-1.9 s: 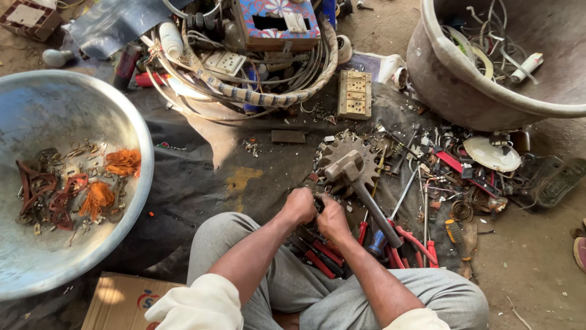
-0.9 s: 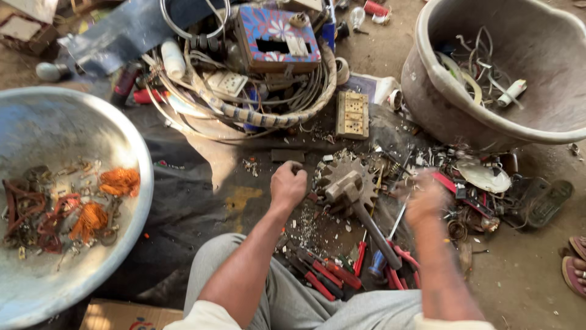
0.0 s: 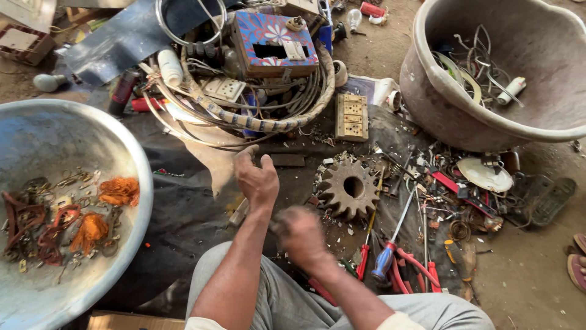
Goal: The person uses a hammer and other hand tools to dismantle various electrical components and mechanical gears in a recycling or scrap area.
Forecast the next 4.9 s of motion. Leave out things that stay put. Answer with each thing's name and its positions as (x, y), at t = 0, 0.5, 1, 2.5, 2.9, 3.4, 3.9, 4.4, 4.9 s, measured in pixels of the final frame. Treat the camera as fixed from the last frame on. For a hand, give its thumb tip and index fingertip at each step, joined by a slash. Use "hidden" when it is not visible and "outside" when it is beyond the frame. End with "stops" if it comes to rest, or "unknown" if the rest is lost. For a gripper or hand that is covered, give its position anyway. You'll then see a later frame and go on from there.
heavy metal gear: (349, 188) (349, 184) (331, 243) (321, 253) stops
bunch of broken plastic fragments: hidden hidden (334, 175) (334, 175) (324, 178) (328, 185) (340, 180) (331, 193) (327, 194)
left hand: (264, 156)/(257, 150) (284, 165)/(277, 159) (287, 163)/(282, 158) (294, 160)/(291, 160) (296, 160)/(294, 160) (297, 162)/(296, 162) (300, 164)/(298, 165) (293, 160)/(297, 171) (299, 160)/(302, 172)
right hand: (279, 223)/(282, 208) (331, 190)/(333, 169) (329, 246)/(327, 212) (326, 192)/(328, 174) (320, 192)/(320, 184) (322, 183)/(324, 183) (318, 187)/(319, 183) (335, 173)/(347, 164) (318, 171)/(333, 156)

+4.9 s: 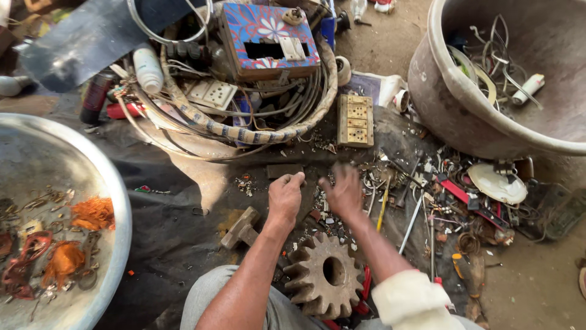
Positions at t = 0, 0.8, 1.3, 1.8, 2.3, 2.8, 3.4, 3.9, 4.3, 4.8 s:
bunch of broken plastic fragments: (330, 206) (337, 209) (432, 160) (440, 165) (440, 165) (440, 165) (440, 165) hidden hidden hidden
right hand: (320, 180)/(336, 164) (331, 210)/(336, 200) (418, 157)/(427, 148) (319, 212)/(323, 194) (337, 207)/(339, 190) (344, 205)/(345, 199) (365, 187)/(364, 187) (340, 215)/(352, 215) (357, 178)/(362, 193) (437, 158)/(433, 156)

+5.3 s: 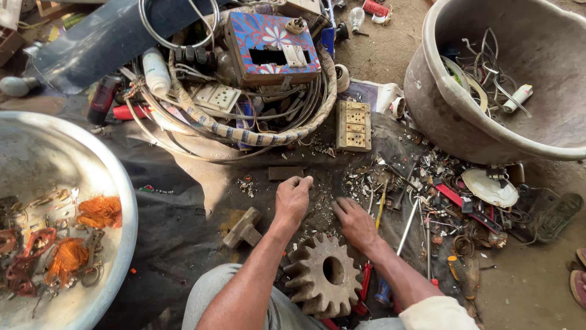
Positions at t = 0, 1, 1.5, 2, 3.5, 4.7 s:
handful of small metal scraps: hidden hidden hidden hidden (340, 185) (305, 175)
left hand: (309, 177)/(309, 190) (303, 174)/(304, 185) (306, 171)/(309, 184) (300, 169)/(304, 182) (331, 191)/(329, 177) (310, 178)/(312, 183)
right hand: (346, 214)/(334, 200) (328, 164)/(332, 147) (328, 175)/(323, 172) (334, 152)/(334, 149) (353, 183)/(350, 182) (358, 216)/(353, 209)

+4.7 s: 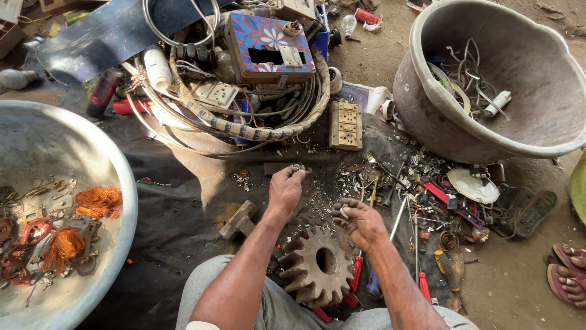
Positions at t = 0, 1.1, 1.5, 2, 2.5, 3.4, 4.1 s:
heavy metal gear: (318, 266) (318, 266) (318, 266) (318, 266) (318, 266) (316, 261) (321, 235)
right hand: (347, 208)/(343, 202) (329, 229)/(317, 221) (332, 225)/(323, 223) (327, 222)/(325, 216) (334, 220)/(333, 218) (330, 243)/(319, 217) (336, 235)/(348, 218)

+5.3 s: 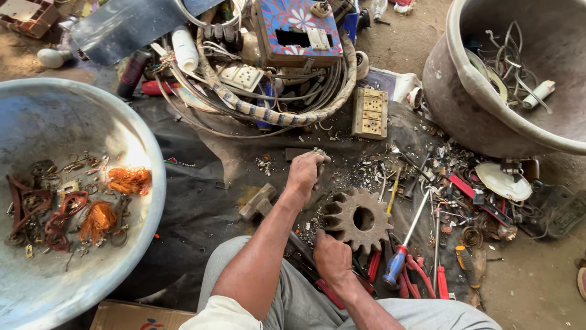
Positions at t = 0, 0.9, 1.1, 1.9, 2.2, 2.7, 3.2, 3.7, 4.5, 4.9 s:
handful of small metal scraps: (320, 153) (355, 213) (359, 206) (345, 194) (349, 190) (355, 187) (362, 189) hidden hidden hidden
left hand: (320, 156)/(328, 160) (340, 176)/(340, 178) (349, 197)/(354, 199) (347, 183)/(350, 191) (348, 179)/(353, 190) (343, 172)/(354, 187) (323, 153)/(344, 171) (338, 182)/(350, 168) (331, 161)/(334, 163) (331, 161)/(334, 164)
right hand: (320, 241)/(319, 238) (366, 197)/(354, 198) (375, 194)/(359, 196) (349, 204)/(355, 190) (347, 200)/(358, 174) (357, 193)/(359, 180) (363, 190)/(360, 186) (411, 161)/(407, 164) (471, 148)/(450, 147) (430, 163)/(404, 158)

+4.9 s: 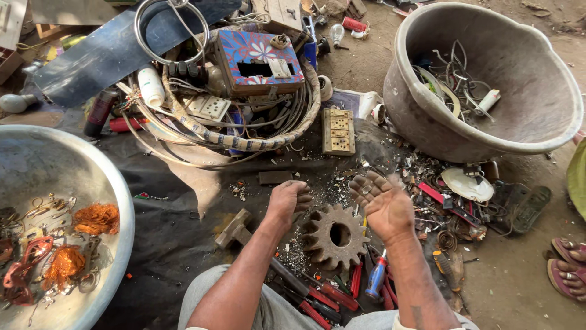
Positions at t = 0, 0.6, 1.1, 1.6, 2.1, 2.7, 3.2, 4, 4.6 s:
small round metal fitting with brass stem: hidden hidden hidden hidden (263, 167) (287, 173) (326, 219) (312, 223) (313, 214)
left hand: (302, 182)/(306, 184) (265, 173)/(265, 172) (251, 171)/(254, 170) (251, 170)/(253, 169) (250, 170)/(261, 170) (254, 166)/(259, 168) (316, 193)/(324, 215) (300, 206)/(301, 218) (301, 199)/(295, 208)
right hand: (392, 175)/(369, 173) (380, 205)/(381, 191) (295, 195)/(296, 183) (270, 157)/(277, 151) (302, 188)/(303, 178) (298, 184)/(296, 190) (353, 225)/(343, 238) (351, 227)/(348, 223) (281, 292)/(287, 262)

